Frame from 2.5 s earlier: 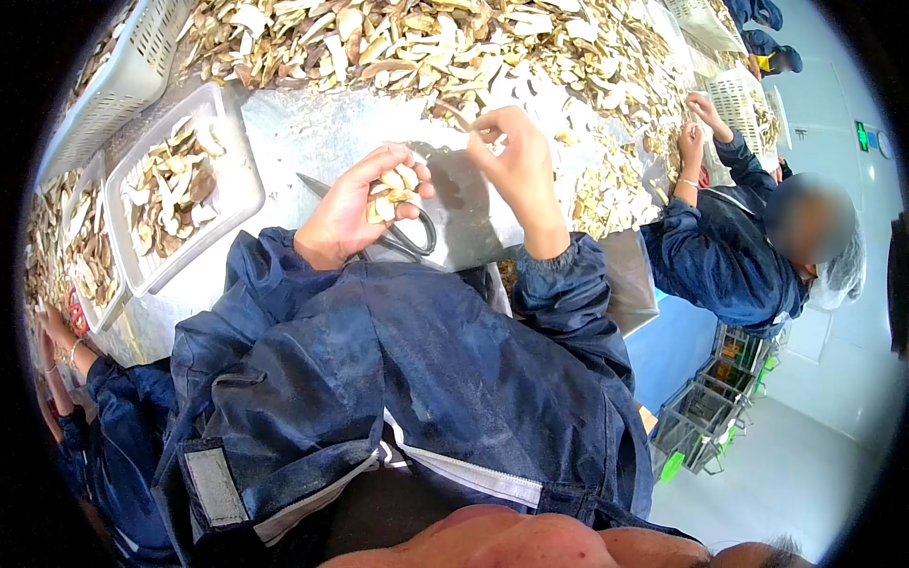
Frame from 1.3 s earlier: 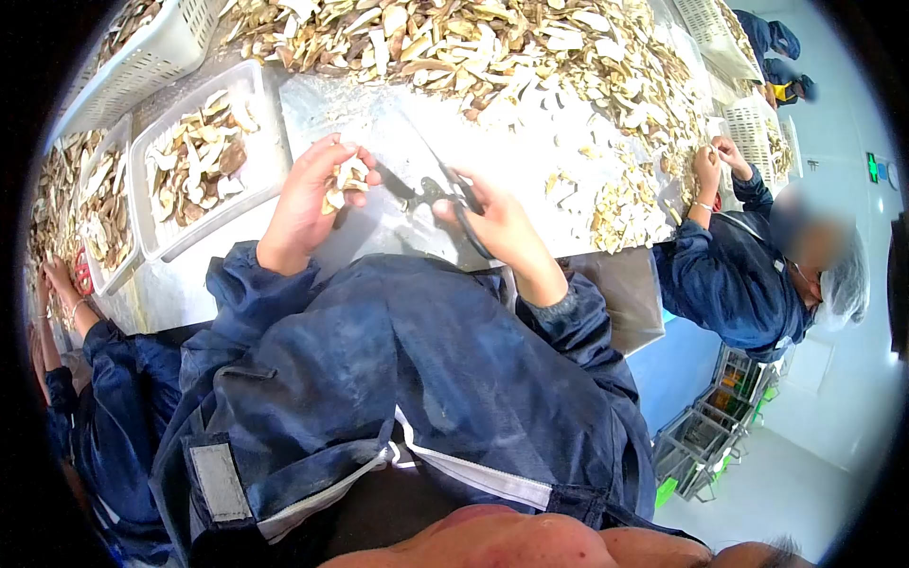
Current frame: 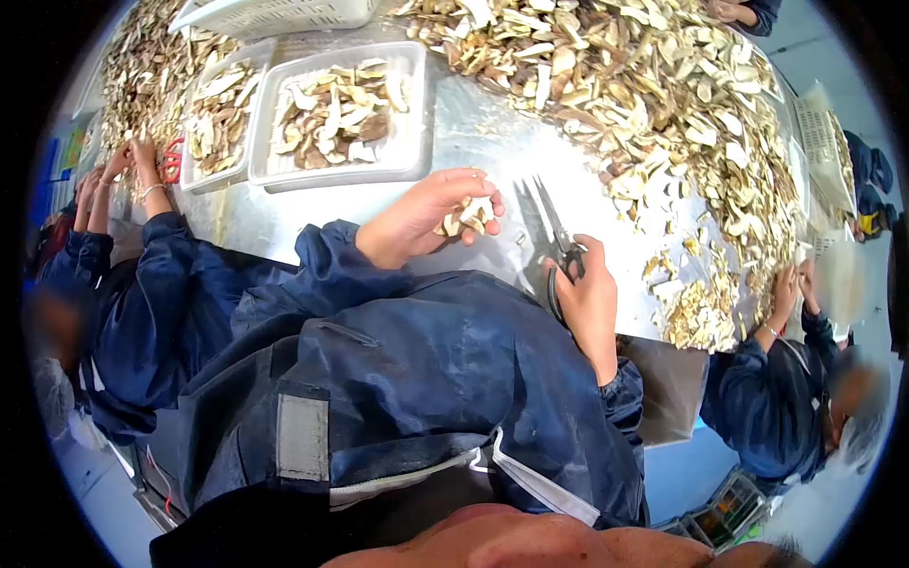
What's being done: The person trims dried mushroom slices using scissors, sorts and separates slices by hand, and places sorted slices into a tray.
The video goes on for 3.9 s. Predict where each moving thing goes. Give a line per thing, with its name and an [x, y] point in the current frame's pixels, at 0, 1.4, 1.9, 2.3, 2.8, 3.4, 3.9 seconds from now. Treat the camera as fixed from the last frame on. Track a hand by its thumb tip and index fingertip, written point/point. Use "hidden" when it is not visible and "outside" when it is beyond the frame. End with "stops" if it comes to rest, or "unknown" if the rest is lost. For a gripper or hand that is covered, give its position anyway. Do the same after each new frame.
black-handled scissors: [560, 246] [568, 255] [558, 254] [555, 246] [570, 267] [559, 274] [562, 276]
pale mushroom slice with yellow tip: hidden [650, 210] [526, 198] [520, 186] [526, 191] [527, 207] [521, 215]
left hand: [489, 183]/[492, 192] [514, 181]/[528, 169] [520, 194]/[538, 196] [516, 191]/[525, 194] [520, 194]/[523, 203] [521, 202]/[525, 217] [515, 208]/[513, 222]
right hand: [550, 263]/[577, 244] [645, 215]/[644, 216] [570, 263]/[582, 248] [566, 278]/[581, 237] [549, 284]/[566, 257] [539, 283]/[548, 266] [545, 285]/[559, 271]

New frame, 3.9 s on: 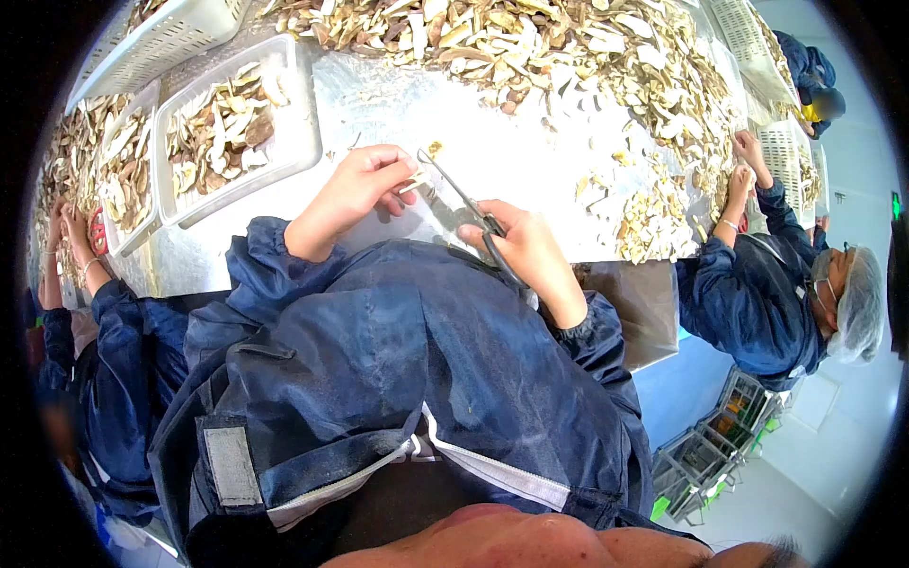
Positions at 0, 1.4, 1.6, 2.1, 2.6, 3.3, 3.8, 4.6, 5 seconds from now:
black-handled scissors: [479, 217] [497, 206] stops
small pale mushroom slice: hidden [550, 146] [521, 148] [461, 171] [467, 168] hidden hidden hidden hidden
handful of dried mushroom slices: hidden hidden hidden hidden hidden [461, 178] [458, 200] [462, 198] [468, 192]
left hand: [411, 162]/[416, 177] [435, 146]/[438, 161] [434, 135]/[445, 155] [448, 158]/[450, 170] [460, 169]/[467, 176] [473, 148]/[492, 164] [481, 180]/[495, 185] [484, 171]/[497, 178] [486, 158]/[500, 172]
right hand: [464, 232]/[478, 213] [560, 138]/[553, 143] [520, 148]/[513, 152] [479, 163]/[476, 173] [542, 171]/[546, 167] [532, 169]/[534, 171] [545, 151]/[557, 144] [558, 135]/[565, 137] [562, 134]/[573, 132]

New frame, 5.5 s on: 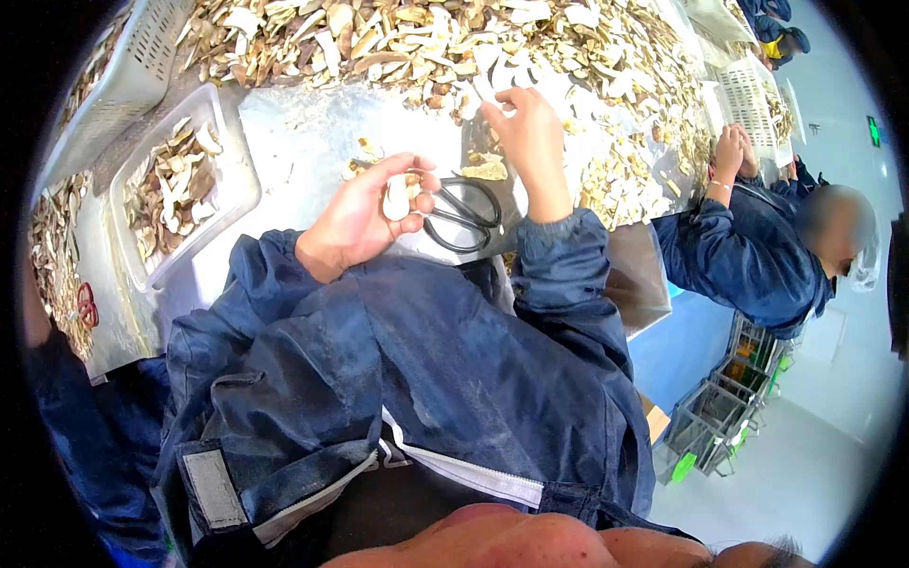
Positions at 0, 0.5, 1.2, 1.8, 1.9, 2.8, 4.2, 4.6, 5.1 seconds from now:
handful of dried mushroom slices: [399, 196] [390, 191] [381, 191] [383, 193] [383, 193] [385, 206] stops
left hand: [402, 158]/[427, 169] [396, 152]/[413, 162] [373, 143]/[406, 158] [372, 152]/[406, 159] [371, 147]/[407, 154] [393, 167]/[414, 180] [387, 156]/[408, 178] [392, 161]/[417, 175] [381, 150]/[418, 167]
right hand: [486, 108]/[499, 106] [491, 129]/[485, 136] [479, 114]/[481, 105] [436, 110]/[444, 105] [440, 118]/[450, 111] [422, 130]/[418, 116] [449, 87]/[452, 73] [457, 125]/[464, 115] [422, 173]/[415, 148]

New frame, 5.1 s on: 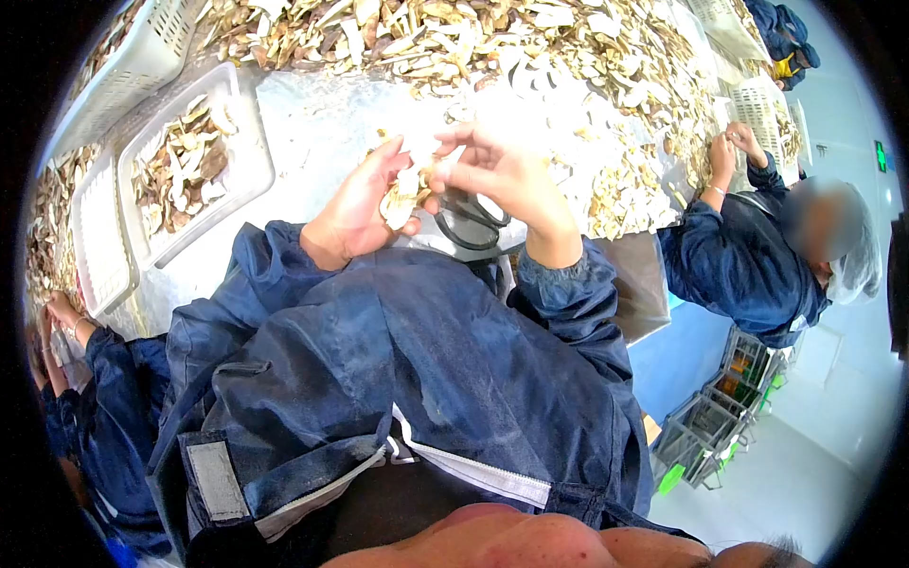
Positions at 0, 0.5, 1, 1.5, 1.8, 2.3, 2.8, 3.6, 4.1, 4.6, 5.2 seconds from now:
handful of dried mushroom slices: [403, 196] [397, 190] [394, 198] [393, 203] [394, 204] [393, 195] [393, 196] [315, 162] hidden hidden hidden
left hand: [402, 142]/[438, 162] [392, 138]/[428, 160] [391, 133]/[429, 154] [392, 141]/[422, 164] [398, 146]/[422, 163] [407, 151]/[423, 159] [415, 160]/[421, 159] [319, 135]/[333, 119] [166, 125]/[143, 113] [380, 158]/[396, 169] [377, 152]/[392, 169]
right hand: [443, 167]/[437, 142] [453, 122]/[463, 110] [409, 164]/[413, 155] [405, 203]/[399, 181] [411, 192]/[412, 175] [436, 159]/[435, 159] [438, 163]/[434, 160] [505, 107]/[497, 93] [501, 113]/[508, 107] [449, 96]/[454, 92] [430, 97]/[436, 96]

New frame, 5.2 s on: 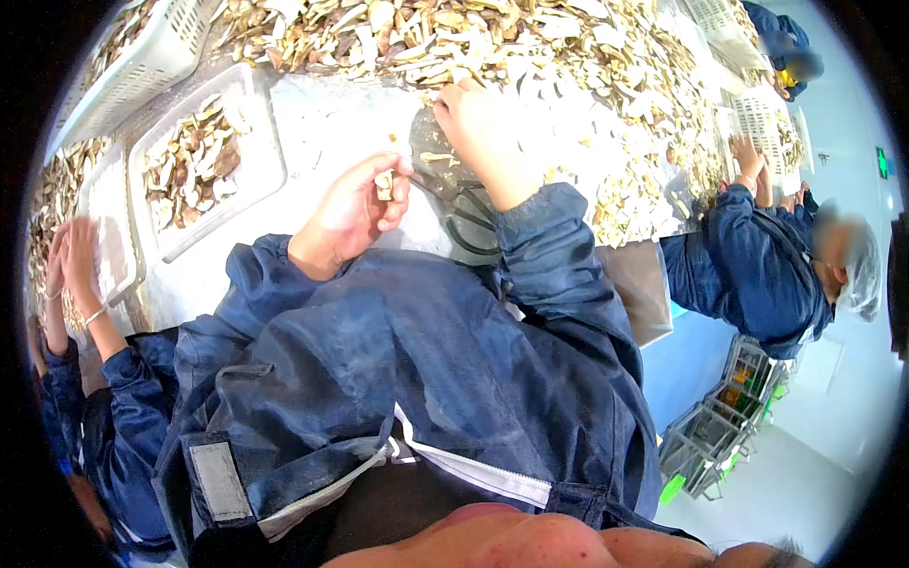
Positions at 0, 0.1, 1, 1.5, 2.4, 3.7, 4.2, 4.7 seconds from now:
handful of dried mushroom slices: [384, 185] [378, 183] [406, 186] [434, 168] [420, 178] [416, 181] stops
left hand: [390, 156]/[403, 173] [384, 154]/[401, 167] [414, 154]/[430, 171] [419, 129]/[460, 148] [414, 139]/[445, 152] [420, 148]/[444, 153] [421, 150]/[447, 158] [422, 152]/[448, 160]
right hand: [441, 105]/[447, 103] [452, 112]/[458, 112] [531, 104]/[543, 102] [502, 126]/[507, 121] [534, 79]/[554, 63] [538, 104]/[535, 90] [521, 82]/[523, 69] [500, 111]/[502, 94]

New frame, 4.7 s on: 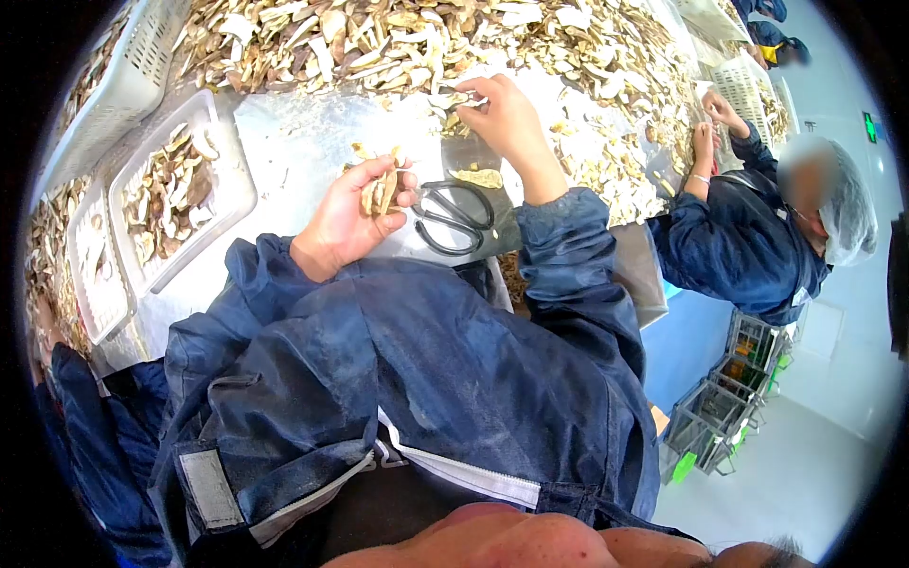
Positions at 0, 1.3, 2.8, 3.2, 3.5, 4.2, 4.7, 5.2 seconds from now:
handful of dried mushroom slices: [379, 192] [378, 194] [288, 176] hidden hidden hidden hidden hidden
small white mushroom slice: hidden hidden hidden hidden hidden hidden [478, 97] [431, 152]
left hand: [383, 159]/[411, 164] [381, 159]/[405, 156] [292, 153]/[292, 141] [142, 170]/[126, 163] [150, 153]/[124, 141] [362, 181]/[376, 181] [370, 183]/[384, 181] [414, 156]/[420, 154]
right hand: [462, 107]/[464, 89] [469, 128]/[476, 122] [488, 153]/[491, 150] [409, 141]/[419, 135] [415, 146]/[426, 144] [483, 142]/[488, 137] [469, 99]/[480, 92] [439, 157]/[440, 157]

